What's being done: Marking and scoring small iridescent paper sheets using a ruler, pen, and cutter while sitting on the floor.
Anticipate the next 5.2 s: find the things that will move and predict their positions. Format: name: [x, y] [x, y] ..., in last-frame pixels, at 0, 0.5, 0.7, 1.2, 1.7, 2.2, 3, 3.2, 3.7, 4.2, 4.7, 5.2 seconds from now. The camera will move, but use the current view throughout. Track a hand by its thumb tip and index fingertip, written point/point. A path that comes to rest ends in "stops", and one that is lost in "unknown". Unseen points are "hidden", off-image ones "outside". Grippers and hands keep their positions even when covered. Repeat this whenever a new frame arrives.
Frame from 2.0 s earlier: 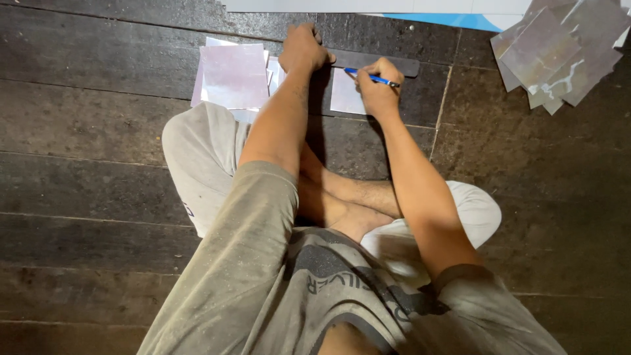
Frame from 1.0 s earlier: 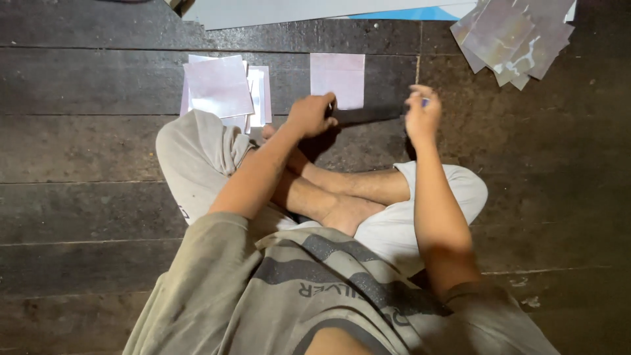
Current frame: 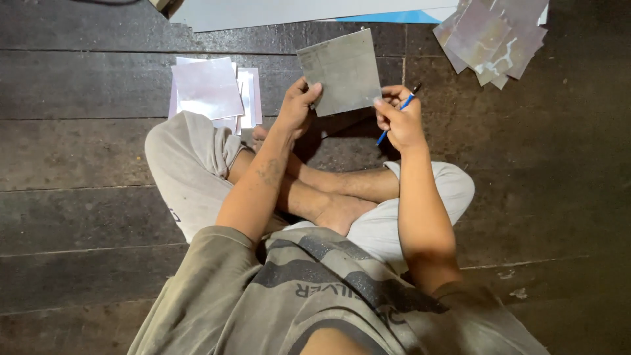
blue pen: [398, 114] [433, 103] [464, 91] [385, 118] [403, 110] [415, 103] [387, 90] [382, 87] [377, 75] [332, 73] [358, 72] [381, 89]
metal ruler: [340, 127] [340, 127] [340, 127] [348, 116] [370, 80] [388, 58] [340, 68] [330, 72] [329, 58] [326, 58] [324, 57] [343, 86]
iridescent square sheet: [340, 72] [394, 53] [465, 15] [463, 25] stops
iridescent square sheet: [208, 89] [208, 89] [215, 87] [207, 75] [186, 69] [319, 81] stops
shiny silvery square sheet: hidden hidden hidden hidden [220, 71] [190, 68] stops
left hand: [320, 82]/[323, 79] [293, 72]/[287, 58] [239, 88]/[220, 57] [209, 88]/[166, 49] [158, 62]/[152, 60] [294, 85]/[287, 54] [329, 108]/[299, 63] [332, 110]/[296, 60] [299, 63]/[299, 58] [305, 66]/[292, 50] [305, 63]/[293, 49] [315, 84]/[314, 81]
right hand: [377, 101]/[382, 92] [425, 86]/[436, 74] [466, 56]/[477, 68] [363, 127]/[366, 105] [389, 118]/[403, 105] [396, 104]/[408, 100] [377, 96]/[382, 80] [361, 87]/[358, 69] [353, 72]/[355, 53] [324, 75]/[329, 74] [350, 69]/[356, 71] [405, 88]/[399, 70]

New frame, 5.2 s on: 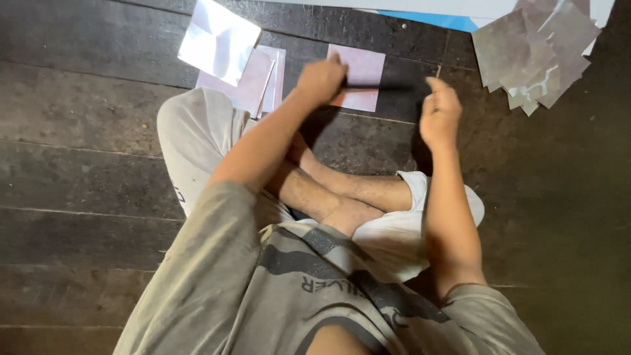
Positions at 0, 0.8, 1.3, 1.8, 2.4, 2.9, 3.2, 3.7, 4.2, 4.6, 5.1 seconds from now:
blue pen: [405, 96] [434, 130] [420, 117] [404, 100] [396, 81] [397, 69] [395, 72] [354, 66] [429, 84] [421, 125] [449, 147]
metal ruler: [373, 88] [423, 99] [402, 84] [383, 69] [351, 66] [353, 55] [361, 57] [361, 56] [360, 56] [375, 98] [417, 107]
iridescent square sheet: [354, 77] [349, 107] [352, 79] [349, 82] [349, 82] [348, 83] [348, 83] [348, 83] [348, 83] [348, 83] [348, 89]
left hand: [337, 77]/[336, 73] [338, 123]/[347, 100] [342, 78]/[328, 40] [356, 111]/[338, 65] [357, 110]/[327, 58] [326, 53]/[320, 47] [329, 56]/[320, 42] [328, 53]/[320, 39] [328, 54]/[317, 41] [344, 108]/[342, 99] [338, 112]/[348, 67]
right hand: [432, 100]/[429, 80] [424, 132]/[437, 111] [412, 120]/[428, 93] [397, 104]/[405, 82] [366, 81]/[366, 62] [371, 71]/[371, 44] [393, 58]/[389, 68] [347, 63]/[356, 68] [425, 78]/[433, 82] [394, 127]/[397, 91] [428, 137]/[439, 125]

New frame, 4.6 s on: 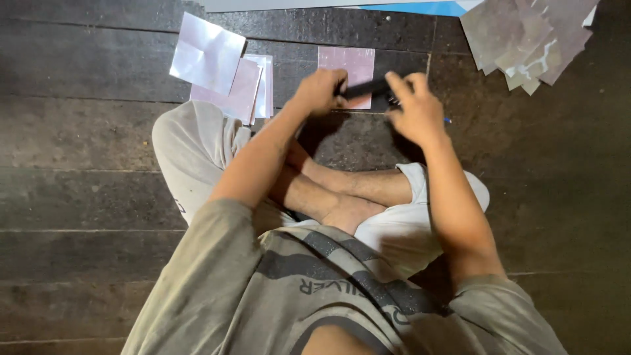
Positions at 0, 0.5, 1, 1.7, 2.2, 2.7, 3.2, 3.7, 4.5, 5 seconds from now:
blue pen: [418, 109] [452, 130] [434, 116] [426, 96] [413, 92] [402, 90] [403, 73] [397, 67] [345, 61] [376, 61]
metal ruler: [370, 88] [415, 93] [406, 84] [383, 52] [361, 70] [347, 81] [345, 62] [346, 56] [359, 52] [359, 46]
iridescent square sheet: [347, 75] [344, 82] [346, 99] [350, 78] [344, 74] stops
left hand: [341, 101]/[339, 93] [336, 106]/[341, 61] [342, 136]/[328, 98] [357, 102]/[328, 72] [346, 97]/[315, 68] [330, 99]/[307, 64] [324, 88]/[310, 46] [327, 86]/[305, 43] [314, 49]/[307, 41] [315, 43]/[308, 35]
right hand: [392, 115]/[390, 78] [430, 122]/[439, 108] [416, 118]/[432, 100] [399, 89]/[410, 67] [383, 90]/[387, 67] [370, 100]/[367, 65] [363, 79]/[363, 49] [367, 64]/[367, 45] [341, 63]/[349, 62] [375, 58]/[381, 62]

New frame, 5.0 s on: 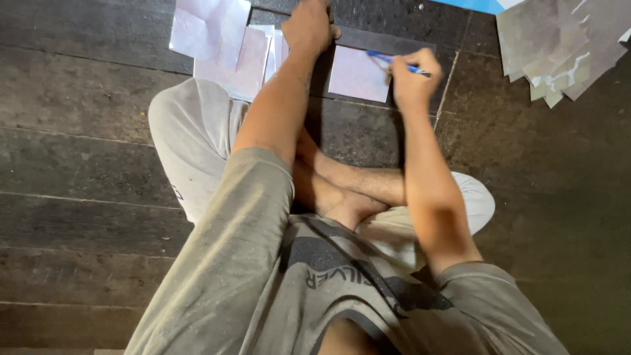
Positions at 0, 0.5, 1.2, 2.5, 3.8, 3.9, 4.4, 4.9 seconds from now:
blue pen: [399, 64] [452, 102] [450, 115] [433, 113] [416, 73] [416, 73] [382, 67] [363, 65]
metal ruler: [380, 43] [383, 63] [434, 78] [416, 73] [360, 52] [362, 52] [369, 51] [367, 51]
iridescent square sheet: [360, 70] [360, 70] [354, 84] [352, 75] [353, 81] stops
left hand: [333, 34]/[327, 24] [336, 59]/[336, 55] [337, 103]/[345, 70] [341, 104]/[348, 57] [334, 51]/[326, 31] [327, 42]/[326, 36] [330, 43]/[319, 36] [329, 41]/[319, 35]
right hand: [399, 60]/[404, 66] [453, 108]/[448, 93] [430, 121]/[448, 110] [417, 118]/[430, 104] [385, 66]/[386, 44] [384, 66]/[386, 42] [380, 60]/[380, 63] [356, 62]/[365, 66]

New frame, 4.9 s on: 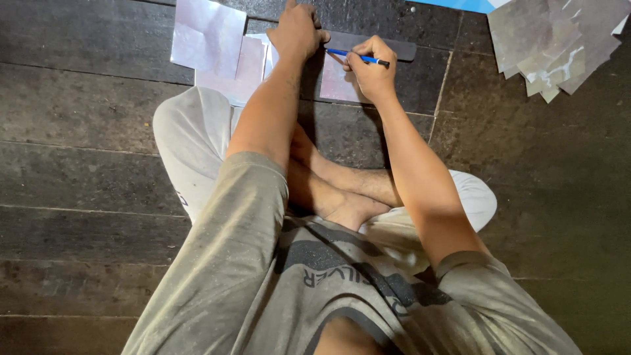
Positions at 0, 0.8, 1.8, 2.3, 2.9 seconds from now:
blue pen: [358, 57] [452, 78] [405, 114] [404, 112] [427, 82]
metal ruler: [363, 45] [366, 50] [387, 53] stops
iridescent square sheet: [344, 76] [344, 76] [372, 77] stops
left hand: [325, 38]/[315, 31] [326, 52]/[326, 20] [348, 59]/[350, 39] [349, 43]/[349, 38] [353, 41]/[344, 32]
right hand: [350, 54]/[360, 58] [457, 80]/[451, 71] [374, 100]/[393, 79] [372, 99]/[392, 76] [395, 72]/[400, 49]

